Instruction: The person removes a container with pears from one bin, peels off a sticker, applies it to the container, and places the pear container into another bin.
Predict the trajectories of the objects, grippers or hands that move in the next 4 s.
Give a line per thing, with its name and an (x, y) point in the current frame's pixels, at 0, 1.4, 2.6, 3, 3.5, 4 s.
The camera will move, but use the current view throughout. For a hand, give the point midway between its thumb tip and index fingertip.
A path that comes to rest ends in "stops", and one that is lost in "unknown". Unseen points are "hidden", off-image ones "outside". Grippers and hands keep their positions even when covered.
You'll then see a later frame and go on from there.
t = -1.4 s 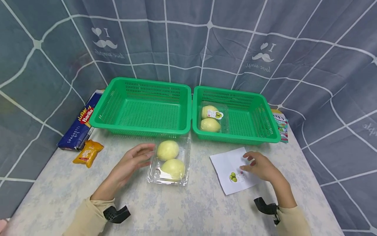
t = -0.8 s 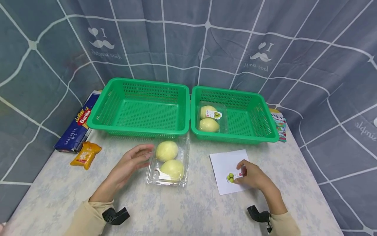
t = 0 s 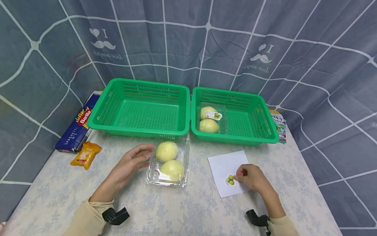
small white sticker with pear picture: (233, 179) (229, 183) (232, 186) (225, 189) (224, 191) (226, 193)
white sheet of paper: (230, 174) (228, 177) (231, 179) (226, 184) stops
right hand: (235, 178) (229, 184) (231, 188) (222, 192) (222, 195) (226, 197)

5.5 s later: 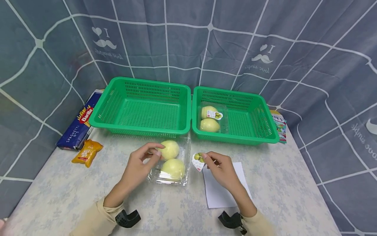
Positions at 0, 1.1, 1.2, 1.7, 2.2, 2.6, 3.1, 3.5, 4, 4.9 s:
small white sticker with pear picture: (199, 161) (176, 158) (175, 157) (171, 156) stops
left hand: (160, 150) (169, 157) (166, 155) (163, 152) (162, 151) (162, 152) (163, 152) (162, 153) (160, 152) (171, 162)
right hand: (200, 159) (181, 156) (180, 156) (179, 158) (180, 159) (180, 160) (181, 160) (180, 160) (183, 159) (168, 159)

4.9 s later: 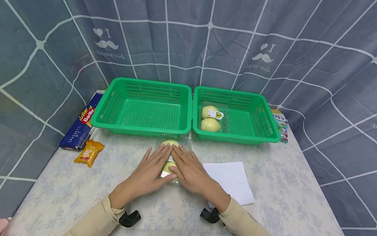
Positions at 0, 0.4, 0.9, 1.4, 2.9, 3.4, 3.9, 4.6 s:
left hand: (172, 161) (171, 167) (167, 169) (165, 168) (150, 156) (151, 154) (152, 154) (155, 156)
right hand: (168, 159) (169, 160) (173, 161) (176, 161) (192, 155) (189, 160) (189, 161) (192, 163)

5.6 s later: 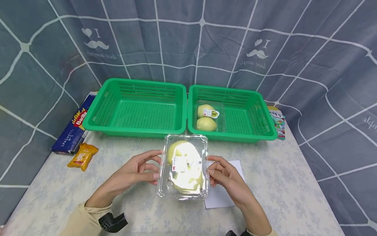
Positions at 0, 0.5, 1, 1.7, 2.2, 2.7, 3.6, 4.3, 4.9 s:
clear plastic container with two pears: (184, 166) (201, 154) (209, 147) (220, 126) (230, 117) (237, 111) (241, 109) (244, 111) (242, 116)
small white sticker with pear picture: (181, 165) (200, 152) (208, 145) (219, 123) (230, 114) (237, 107) (243, 104) (245, 106) (244, 111)
left hand: (159, 163) (177, 154) (187, 148) (199, 127) (209, 120) (217, 113) (224, 109) (227, 112) (230, 117)
right hand: (206, 164) (223, 152) (230, 145) (241, 129) (249, 118) (255, 111) (258, 108) (260, 110) (260, 115)

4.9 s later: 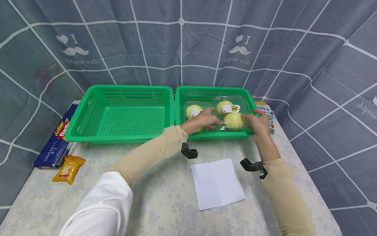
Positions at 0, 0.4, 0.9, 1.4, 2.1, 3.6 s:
right hand: (247, 111) (246, 111) (244, 113) (243, 113) (241, 113) (238, 114)

